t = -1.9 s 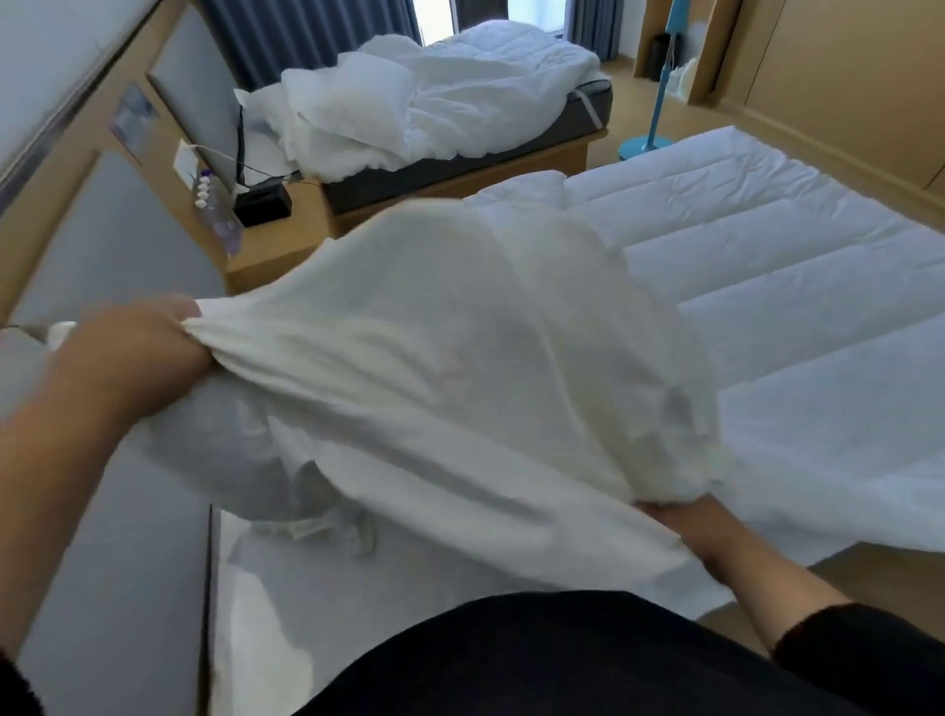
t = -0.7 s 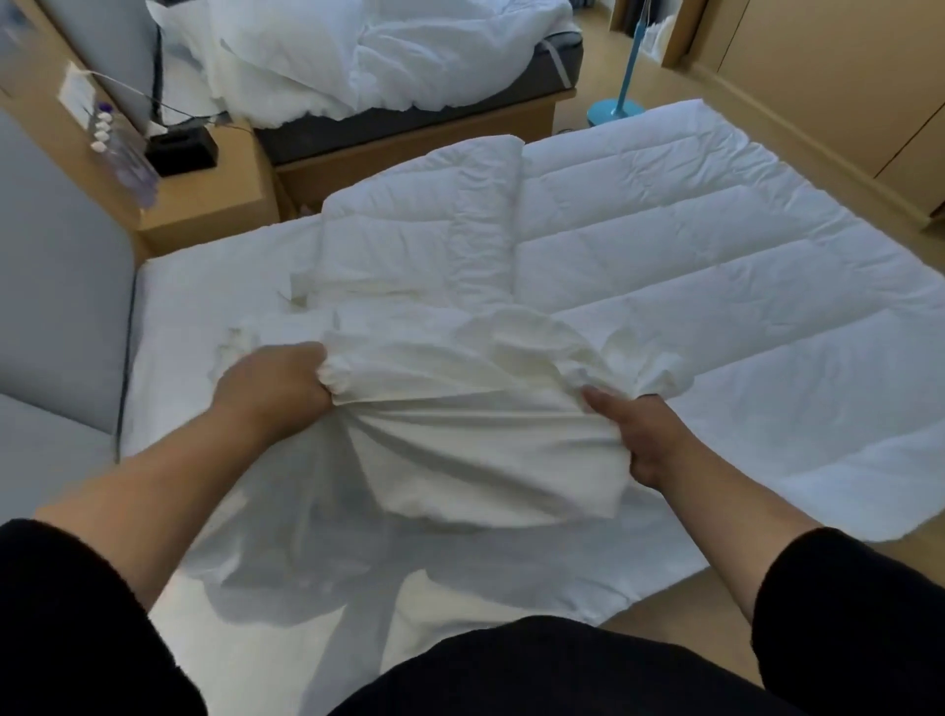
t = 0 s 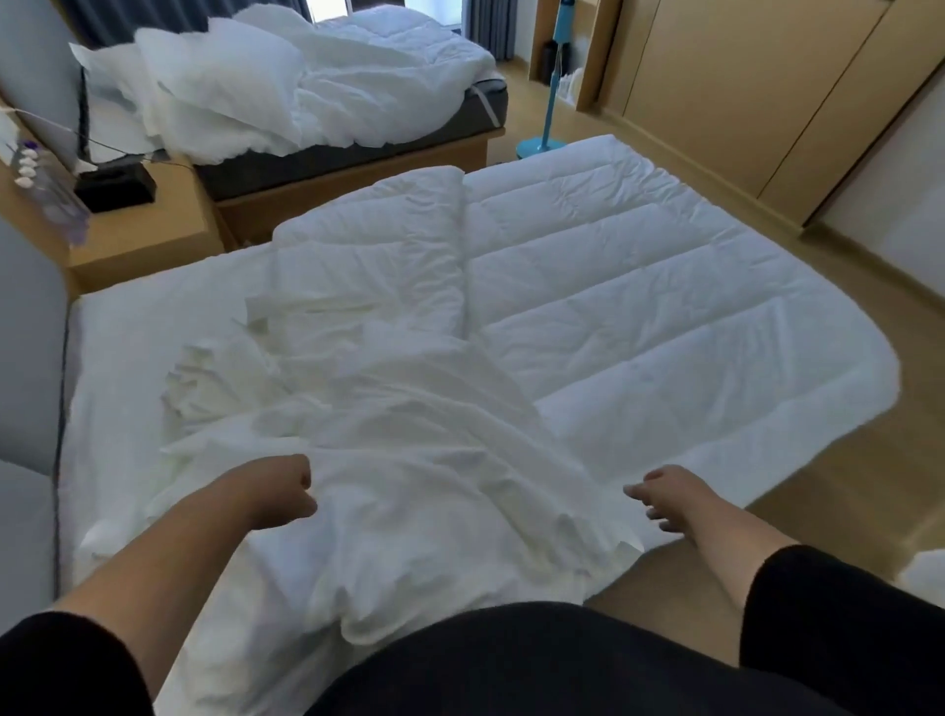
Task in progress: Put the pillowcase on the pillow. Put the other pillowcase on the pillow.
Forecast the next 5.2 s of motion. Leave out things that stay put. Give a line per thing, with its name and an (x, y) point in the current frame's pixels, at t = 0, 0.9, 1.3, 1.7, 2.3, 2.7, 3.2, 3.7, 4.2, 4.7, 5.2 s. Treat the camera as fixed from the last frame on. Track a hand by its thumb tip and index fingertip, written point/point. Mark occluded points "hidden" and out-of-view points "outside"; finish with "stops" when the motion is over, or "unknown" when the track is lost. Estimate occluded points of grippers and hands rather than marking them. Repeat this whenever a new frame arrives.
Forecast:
left hand: (310, 503)/(301, 490) (803, 452)/(776, 450) outside/(918, 373) outside outside outside outside (903, 70)/(892, 79) (772, 41)/(766, 49) (692, 28)/(693, 28) (628, 18)/(629, 23)
right hand: (626, 494)/(644, 495) (932, 496)/(937, 502) outside outside outside outside outside (934, 76)/(928, 82) (808, 33)/(805, 37) (710, 30)/(709, 33) (631, 16)/(625, 19)

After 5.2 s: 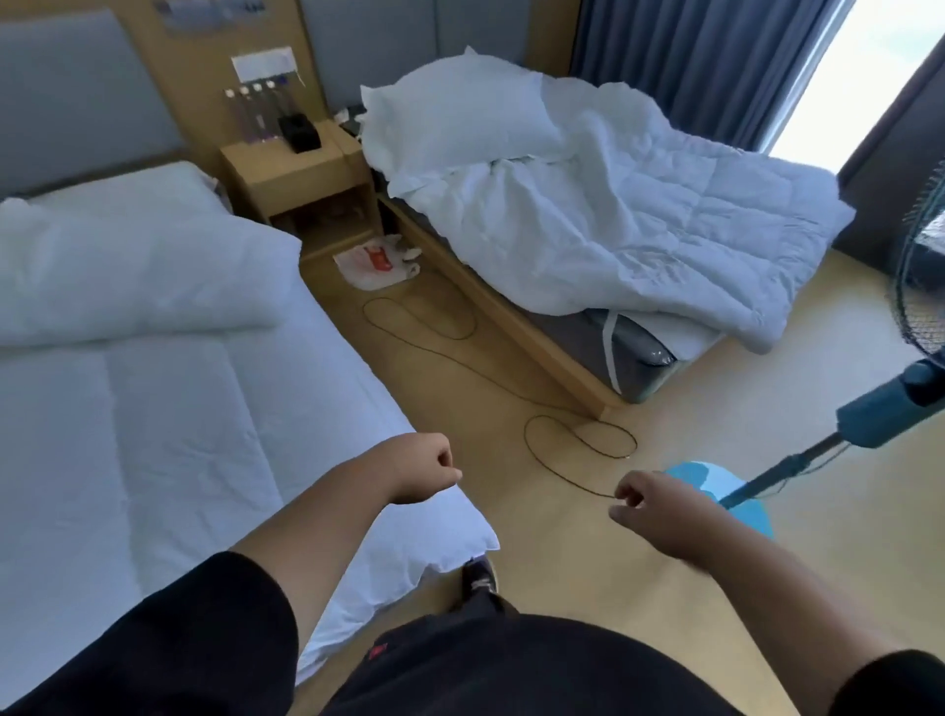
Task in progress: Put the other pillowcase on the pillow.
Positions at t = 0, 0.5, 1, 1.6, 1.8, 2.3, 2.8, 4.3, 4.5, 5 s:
white duvet cover: hidden (14, 179) (14, 179) (14, 179) (14, 179) (14, 179) (14, 179) outside outside outside
left hand: (455, 468)/(445, 475) (451, 293)/(442, 303) (399, 205)/(391, 217) (288, 168)/(287, 180) (243, 140)/(242, 151) (202, 141)/(205, 150) (174, 140)/(179, 147) (57, 176)/(75, 184) (34, 163)/(46, 178) outside/(14, 71)
right hand: (609, 510)/(616, 500) (542, 315)/(548, 317) (468, 197)/(471, 200) (355, 161)/(357, 167) (312, 136)/(316, 143) (245, 123)/(252, 129) (200, 130)/(203, 135) (84, 180)/(80, 178) (98, 126)/(103, 133) outside

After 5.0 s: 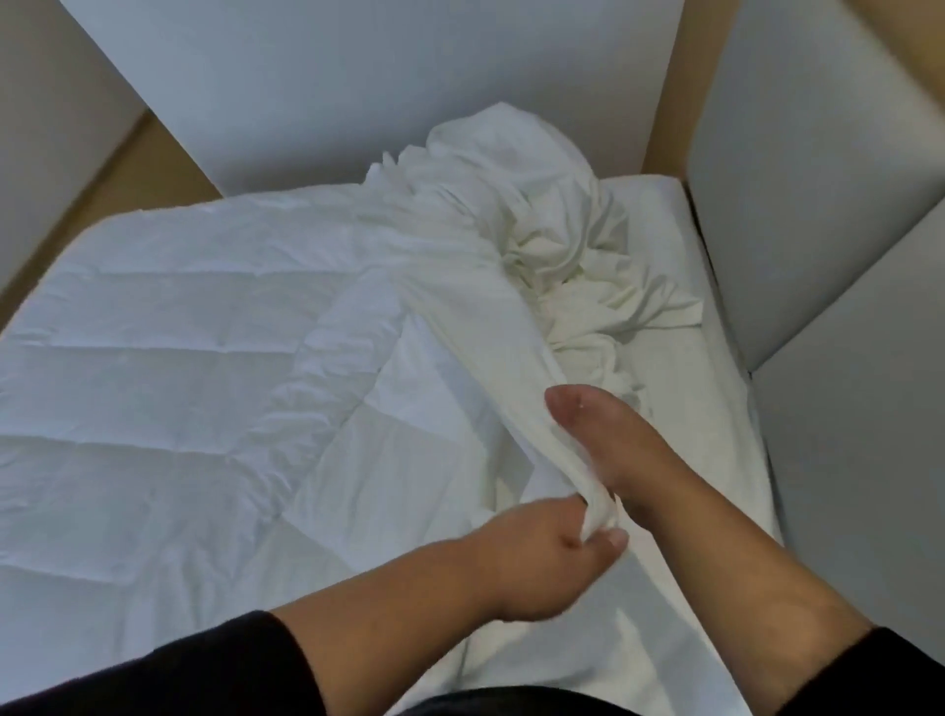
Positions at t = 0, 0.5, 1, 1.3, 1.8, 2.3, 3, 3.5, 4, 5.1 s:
white duvet cover: (532, 303) (485, 330) (476, 323) (469, 350) (518, 404) (534, 432) (177, 583) outside outside (84, 680)
left hand: (626, 526)/(611, 556) (414, 411)/(453, 422) (529, 550)/(523, 613) (404, 559)/(418, 483) outside outside unknown
right hand: (539, 402)/(541, 399) (441, 626)/(443, 567) (487, 588)/(511, 578) (475, 554)/(449, 537) (539, 495)/(499, 393) (420, 346)/(449, 317) outside unknown

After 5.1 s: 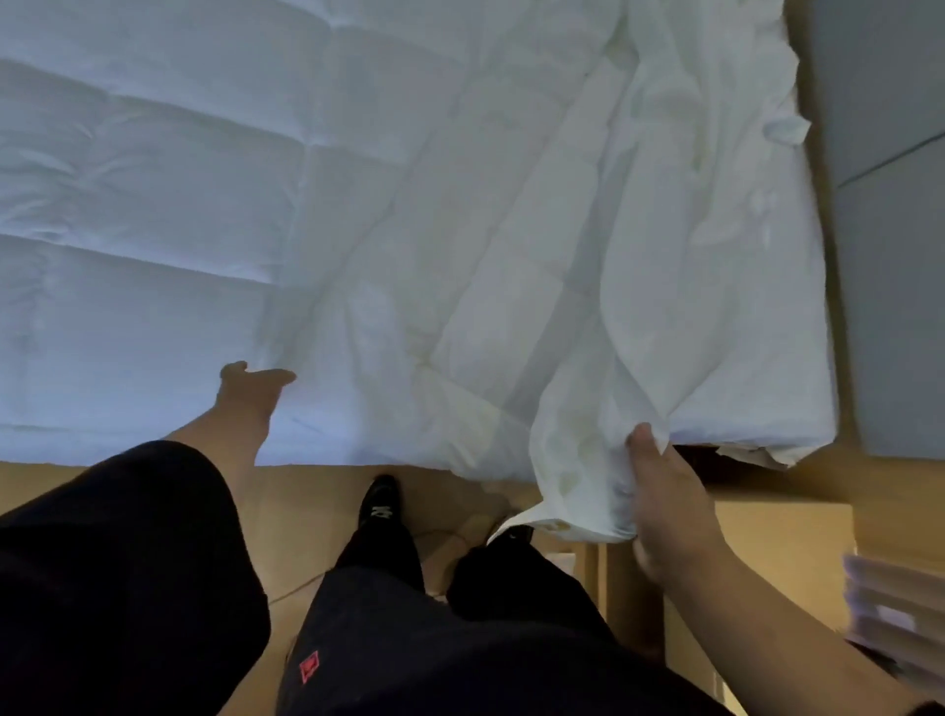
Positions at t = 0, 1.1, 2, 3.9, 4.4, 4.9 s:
white duvet cover: (664, 251) outside outside outside outside outside
white quilted duvet: (251, 221) (553, 115) outside outside stops
left hand: (298, 373)/(246, 365) outside outside outside outside (778, 244)/(729, 244)
right hand: (637, 419)/(608, 424) outside outside outside outside outside

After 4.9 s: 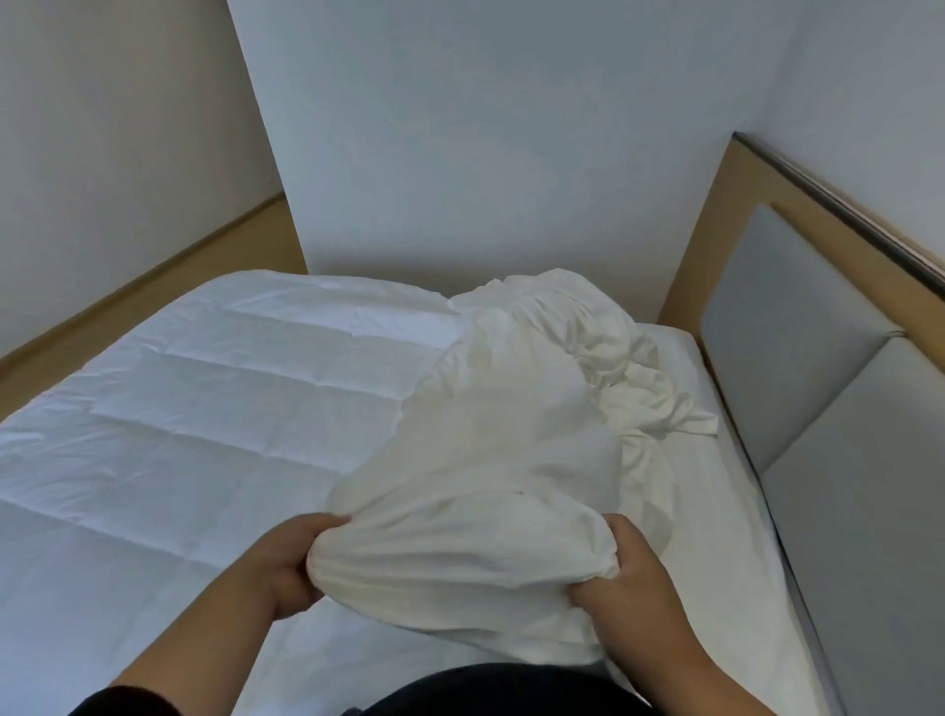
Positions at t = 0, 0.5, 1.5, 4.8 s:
white duvet cover: (517, 450) (519, 450) (514, 456) (501, 398)
left hand: (358, 538)/(363, 537) (368, 445)/(372, 458) (338, 636)/(332, 618) (470, 436)/(494, 456)
right hand: (564, 577)/(565, 530) (586, 592)/(591, 544) (549, 577)/(576, 534) (557, 441)/(548, 461)

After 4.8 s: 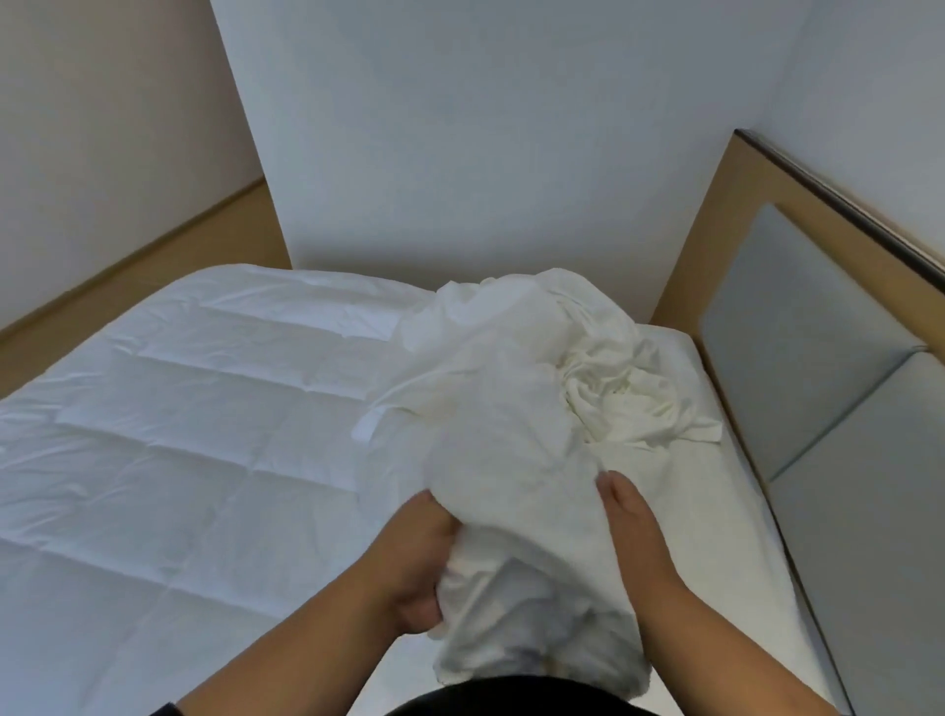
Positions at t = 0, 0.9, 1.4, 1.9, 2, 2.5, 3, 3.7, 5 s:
white duvet cover: (532, 435) (491, 424) (505, 426) (511, 421) (515, 411) (526, 423) (555, 433) (536, 441) (516, 399)
left hand: (510, 494)/(530, 508) (455, 416)/(495, 472) (440, 514)/(469, 502) (530, 524)/(537, 523) (509, 504)/(538, 515) (501, 506)/(501, 521) (522, 403)/(526, 417) (554, 523)/(558, 544) (490, 442)/(507, 456)
right hand: (590, 479)/(582, 503) (489, 481)/(465, 486) (523, 503)/(533, 539) (502, 524)/(497, 505) (499, 513)/(497, 496) (542, 467)/(512, 461) (630, 538)/(635, 584) (608, 511)/(603, 512) (527, 464)/(520, 495)

